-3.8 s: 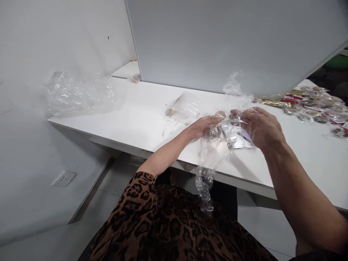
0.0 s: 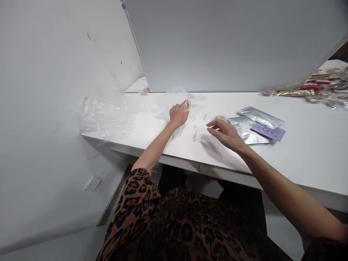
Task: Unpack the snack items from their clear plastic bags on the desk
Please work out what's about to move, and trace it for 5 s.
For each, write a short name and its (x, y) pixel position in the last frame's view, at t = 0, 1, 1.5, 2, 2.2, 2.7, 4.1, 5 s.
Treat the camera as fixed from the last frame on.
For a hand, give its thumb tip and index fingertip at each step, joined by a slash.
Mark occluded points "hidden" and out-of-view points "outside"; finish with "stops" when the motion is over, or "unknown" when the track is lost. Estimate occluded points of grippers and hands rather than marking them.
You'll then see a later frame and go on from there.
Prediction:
bunch of empty clear plastic bags: (106, 116) (106, 116) (106, 116) (106, 116) (106, 116) (122, 117) (112, 115) (112, 115)
large smooth clear plastic bag: (177, 100) (179, 104) (167, 95) (192, 74) (177, 67) (110, 106) hidden hidden
pair of long gold snack packets: (185, 104) (184, 111) (185, 107) (210, 115) stops
left hand: (186, 111)/(184, 109) (169, 116)/(157, 111) (173, 110)/(172, 109) (180, 80)/(176, 84) (155, 75)/(159, 86) (101, 104)/(103, 108) (148, 97)/(140, 87) (147, 96)/(144, 92)
right hand: (207, 129)/(207, 128) (193, 132)/(187, 131) (193, 132)/(187, 131) (194, 133)/(189, 133) (194, 134)/(189, 134) (194, 134)/(190, 135) (193, 136)/(187, 136) (193, 135)/(186, 133)

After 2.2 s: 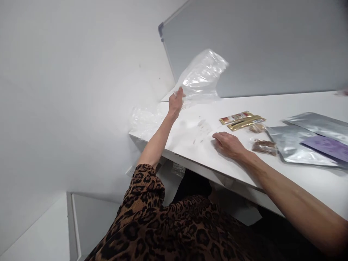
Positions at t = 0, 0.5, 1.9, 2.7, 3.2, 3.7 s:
bunch of empty clear plastic bags: (146, 120) (154, 121) (147, 119) (147, 119) (147, 119) (142, 123)
large smooth clear plastic bag: (201, 76) (147, 113) hidden hidden hidden hidden
thin crumpled clear plastic bag: (174, 99) (174, 99) (176, 97) (177, 98) (190, 107) (195, 111)
small red and white snack packet: hidden (173, 98) (176, 97) (177, 97) (189, 108) (191, 113)
pinkish snack in small clear bag: hidden hidden hidden (175, 95) (181, 104) (176, 113)
left hand: (179, 87)/(183, 96) (141, 112)/(142, 114) (178, 104)/(172, 96) (177, 103)/(175, 100) (195, 117)/(191, 107) (159, 126)/(149, 123)

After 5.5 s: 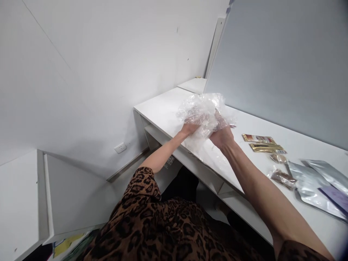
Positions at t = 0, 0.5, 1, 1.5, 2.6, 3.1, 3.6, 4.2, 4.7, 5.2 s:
bunch of empty clear plastic bags: (206, 116) (210, 129) (156, 95) (195, 75) stops
brown rectangular wrapped snack: (283, 178) (283, 178) (283, 178) (283, 178) hidden hidden hidden hidden hidden (292, 165)
silver foil pouch: (329, 174) (329, 174) (329, 174) (329, 174) (328, 169) outside outside outside outside outside
flat purple packet: (336, 197) (336, 197) (336, 197) (336, 197) (336, 197) (336, 197) outside hidden hidden hidden
silver foil pouch: (313, 188) (313, 188) (313, 188) (313, 188) (313, 188) (313, 188) (313, 188) (313, 188) (309, 180) (308, 173)
right hand: (208, 113)/(207, 118) (217, 128)/(219, 131) (227, 149)/(231, 131) (261, 174)/(262, 163) (334, 174)/outside outside outside unknown

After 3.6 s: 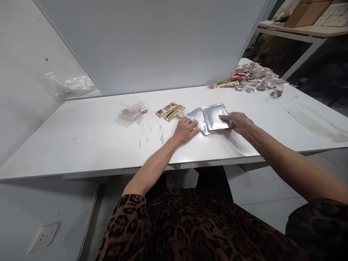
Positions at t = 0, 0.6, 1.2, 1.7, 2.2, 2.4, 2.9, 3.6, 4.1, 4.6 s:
brown rectangular wrapped snack: hidden hidden hidden (190, 120) (178, 117) (175, 113) (180, 119) (189, 119) (212, 122) hidden
silver foil pouch: (216, 117) (229, 94) (241, 75) (241, 75) (241, 75) (241, 75) (241, 75) hidden hidden hidden
silver foil pouch: (198, 120) (198, 120) (203, 121) (198, 118) (194, 116) (201, 112) (246, 110) (243, 72) stops
left hand: (198, 130)/(197, 124) (197, 131)/(197, 125) (199, 130)/(198, 125) (196, 123)/(193, 117) (183, 106)/(178, 113) (177, 104)/(173, 108) (181, 106)/(182, 110) (191, 110)/(185, 117) (195, 114)/(192, 115) (191, 113)/(187, 114)

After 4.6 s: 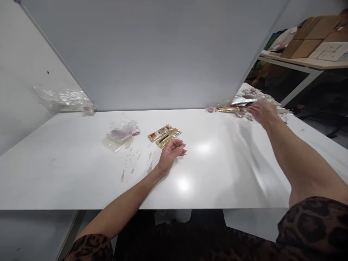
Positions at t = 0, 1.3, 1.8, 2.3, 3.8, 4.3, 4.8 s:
pair of long gold snack packets: (164, 136) (169, 135) (239, 151) hidden hidden hidden hidden
round wrapped biscuit: (175, 146) (175, 146) (175, 146) (175, 146) (185, 147) (235, 147) hidden
thin crumpled clear plastic bag: (129, 128) (129, 128) (129, 128) (129, 128) (136, 132) (165, 135) (166, 134)
small red and white snack packet: (134, 133) (134, 133) (134, 133) (134, 133) hidden hidden (174, 143)
left hand: (185, 146)/(182, 143) (162, 140)/(160, 135) (162, 140)/(161, 134) (162, 140)/(160, 135) (145, 134)/(147, 131) (175, 145)/(174, 143) (172, 144)/(174, 140)
right hand: (246, 104)/(251, 103) (168, 139)/(173, 136) (233, 143)/(235, 145) (231, 106)/(237, 108) (179, 145)/(185, 139) (227, 134)/(234, 139) (215, 125)/(222, 127)

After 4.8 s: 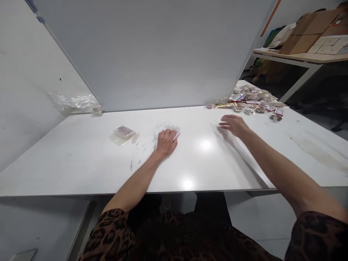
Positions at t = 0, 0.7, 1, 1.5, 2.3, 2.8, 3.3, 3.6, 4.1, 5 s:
thin crumpled clear plastic bag: (169, 129) (173, 131) (175, 135) (185, 135) (165, 142) (178, 153) (185, 154) (181, 150) (177, 143) (167, 152)
small red and white snack packet: (176, 136) (177, 141) (177, 143) (188, 138) (167, 134) (177, 142) (181, 137) (182, 136) (190, 132) (195, 144)
left hand: (174, 138)/(175, 135) (169, 133)/(163, 129) (171, 127)/(170, 134) (177, 130)/(178, 129) (159, 132)/(159, 130) (161, 129)/(165, 132) (162, 128)/(174, 130) (154, 124)/(168, 129) (153, 120)/(158, 124) (130, 130)/(138, 134)
right hand: (213, 119)/(220, 121) (179, 138)/(182, 132) (177, 137)/(180, 126) (190, 120)/(195, 125) (185, 158)/(177, 151) (175, 137)/(180, 135) (176, 145)/(179, 130) (183, 133)/(184, 129) (187, 131)/(191, 127) (192, 139)/(192, 128)

